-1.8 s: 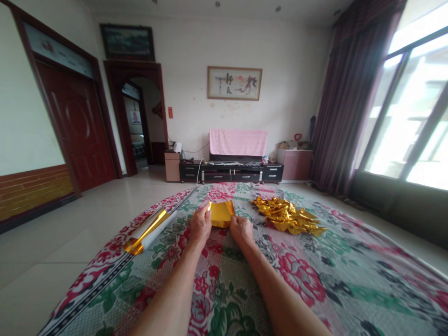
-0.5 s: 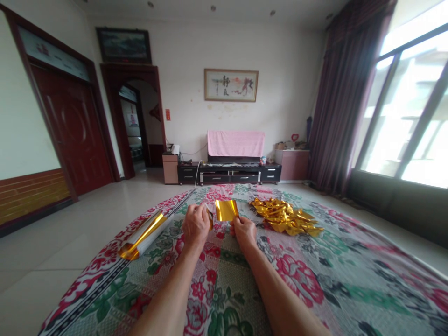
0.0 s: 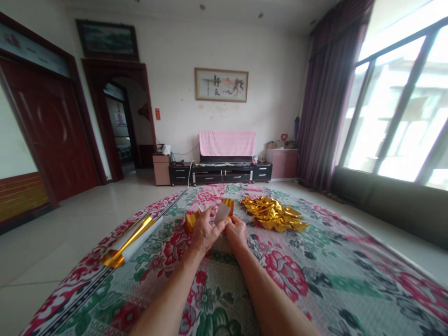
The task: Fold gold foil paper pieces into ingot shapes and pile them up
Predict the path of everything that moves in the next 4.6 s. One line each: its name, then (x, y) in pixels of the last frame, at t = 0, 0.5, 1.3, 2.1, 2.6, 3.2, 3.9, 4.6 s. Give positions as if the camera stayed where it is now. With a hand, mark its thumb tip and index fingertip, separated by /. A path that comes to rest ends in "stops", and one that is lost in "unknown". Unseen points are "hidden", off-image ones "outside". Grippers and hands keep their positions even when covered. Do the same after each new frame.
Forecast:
gold foil sheet: (225, 211) (226, 212) (224, 209) (234, 224) (233, 220) (231, 223) (224, 221) (225, 221)
left hand: (222, 220)/(215, 207) (218, 224)/(221, 208) (217, 213)/(220, 215) (222, 237)/(236, 219) (227, 228)/(234, 224) (224, 222)/(226, 218) (222, 220)/(219, 208) (220, 216)/(219, 217)
right hand: (227, 218)/(224, 222) (227, 219)/(225, 221) (227, 218)/(224, 219) (235, 217)/(232, 216) (235, 218)/(235, 216) (231, 219)/(228, 217) (229, 217)/(228, 213) (233, 213)/(232, 214)

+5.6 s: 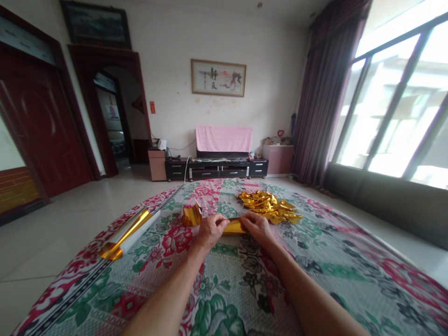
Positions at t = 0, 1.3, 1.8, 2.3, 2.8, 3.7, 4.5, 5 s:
left hand: (227, 221)/(227, 222) (225, 220)/(225, 225) (225, 220)/(225, 225) (220, 222)/(222, 228) (220, 224)/(222, 227) (227, 227)/(227, 229) (227, 236)/(226, 230) (220, 236)/(225, 233)
right hand: (242, 219)/(242, 225) (244, 218)/(241, 222) (244, 218)/(242, 224) (243, 222)/(240, 225) (243, 225)/(240, 228) (239, 226)/(237, 230) (237, 235)/(237, 231) (242, 235)/(236, 233)

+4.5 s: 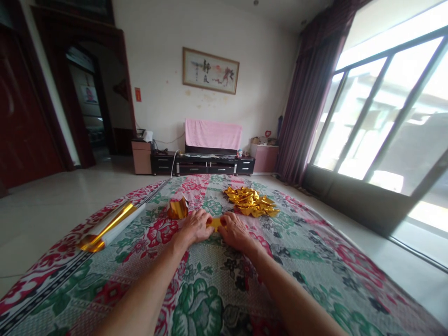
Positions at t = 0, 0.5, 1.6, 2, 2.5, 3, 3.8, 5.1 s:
left hand: (211, 228)/(211, 222) (205, 228)/(210, 225) (208, 227)/(213, 225) (211, 227)/(216, 228) (215, 229)/(216, 232) (213, 227)/(214, 232) (214, 219)/(216, 219) (211, 219)/(212, 221)

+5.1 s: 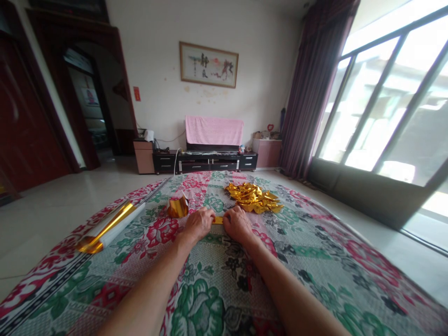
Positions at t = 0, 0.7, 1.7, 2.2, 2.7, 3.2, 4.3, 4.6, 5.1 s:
gold foil sheet: (218, 220) (217, 219) (218, 220) (219, 217) (220, 215) (221, 212) (222, 215) stops
left hand: (212, 217)/(214, 218) (211, 216)/(212, 217) (208, 217)/(209, 217) (212, 213)/(213, 214) (215, 209)/(215, 207) (218, 203)/(218, 206) stops
right hand: (226, 217)/(225, 219) (224, 217)/(225, 217) (226, 219)/(226, 219) (226, 218)/(222, 210) (226, 213)/(221, 215) (225, 209)/(221, 212) (227, 210)/(222, 219) stops

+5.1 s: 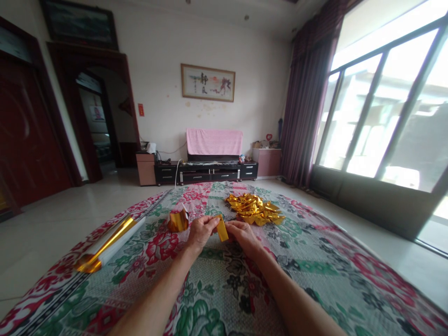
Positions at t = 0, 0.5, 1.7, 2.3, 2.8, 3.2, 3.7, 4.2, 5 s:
right hand: (226, 223)/(225, 235) (224, 225)/(225, 235) (221, 228)/(226, 238) (219, 233)/(218, 233) (218, 234)/(217, 232) (218, 234)/(218, 233) (217, 234)/(216, 233) (216, 236)/(219, 238) (217, 237)/(219, 239)

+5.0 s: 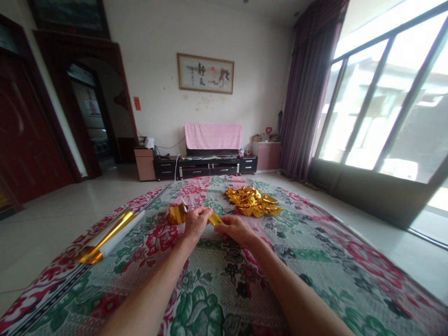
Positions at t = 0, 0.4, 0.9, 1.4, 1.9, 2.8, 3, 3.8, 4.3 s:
left hand: (212, 209)/(212, 213) (213, 209)/(212, 214) (218, 213)/(216, 216) (219, 216)/(215, 219) (218, 213)/(214, 217) (214, 209)/(212, 212) (214, 208)/(213, 213) (217, 212)/(214, 218) (219, 212)/(215, 219)
right hand: (216, 228)/(217, 231) (215, 229)/(218, 232) (217, 225)/(220, 228) (217, 225)/(221, 227) (218, 226)/(221, 228) (216, 231)/(219, 233) (217, 228)/(218, 231) (216, 221)/(218, 229) (218, 220)/(218, 229)

